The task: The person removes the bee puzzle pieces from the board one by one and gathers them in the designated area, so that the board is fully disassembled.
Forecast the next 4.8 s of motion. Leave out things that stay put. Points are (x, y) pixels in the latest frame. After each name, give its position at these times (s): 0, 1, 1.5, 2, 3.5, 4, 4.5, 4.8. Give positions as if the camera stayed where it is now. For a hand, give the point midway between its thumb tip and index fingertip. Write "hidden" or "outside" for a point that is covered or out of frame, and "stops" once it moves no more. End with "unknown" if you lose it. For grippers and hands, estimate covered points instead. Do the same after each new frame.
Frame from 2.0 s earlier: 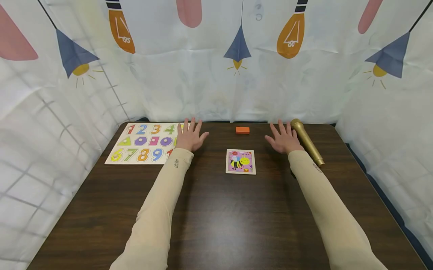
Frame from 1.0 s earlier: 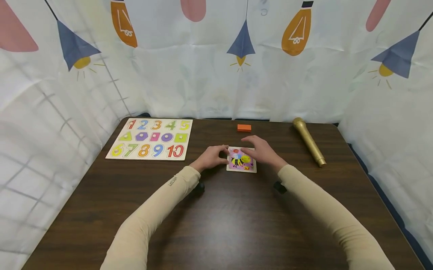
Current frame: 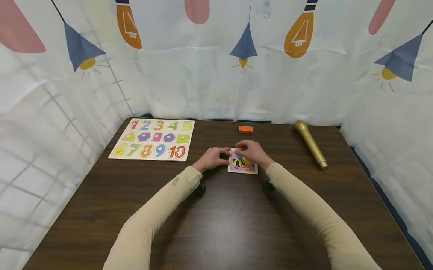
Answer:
pink jigsaw piece with red patch: (235, 151) (234, 151) (234, 152) (235, 152) (253, 144) (265, 143) stops
right hand: (229, 150) (228, 152) (227, 153) (228, 154) (248, 144) (262, 143) stops

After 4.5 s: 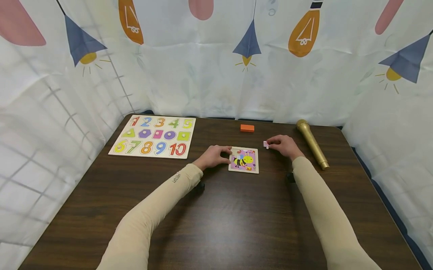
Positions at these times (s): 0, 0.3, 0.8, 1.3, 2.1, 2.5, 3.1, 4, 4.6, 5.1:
right hand: (263, 144) (263, 144) (263, 145) (258, 144) (236, 153) stops

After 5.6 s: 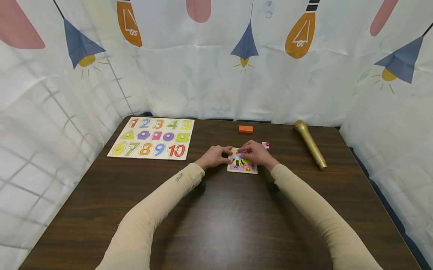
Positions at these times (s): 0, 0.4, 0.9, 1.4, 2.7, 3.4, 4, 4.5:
pink jigsaw edge piece: (243, 153) (243, 153) (250, 150) (272, 144) (277, 147) stops
right hand: (233, 155) (234, 154) (243, 150) (266, 145) (273, 147) stops

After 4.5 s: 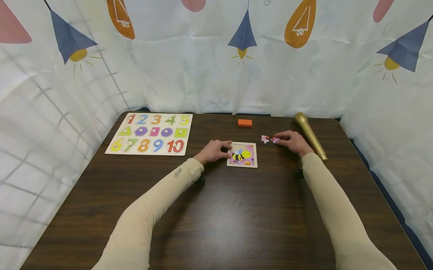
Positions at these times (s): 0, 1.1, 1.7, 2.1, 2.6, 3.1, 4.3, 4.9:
right hand: (271, 139) (242, 148) stops

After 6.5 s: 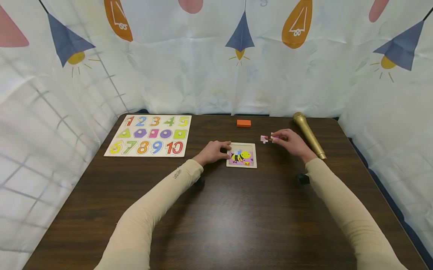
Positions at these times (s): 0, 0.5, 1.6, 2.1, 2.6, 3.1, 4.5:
pink jigsaw corner piece: (274, 137) (288, 140) stops
right hand: (269, 139) (282, 140) (283, 144) (283, 144) (283, 144) (283, 144) (233, 149)

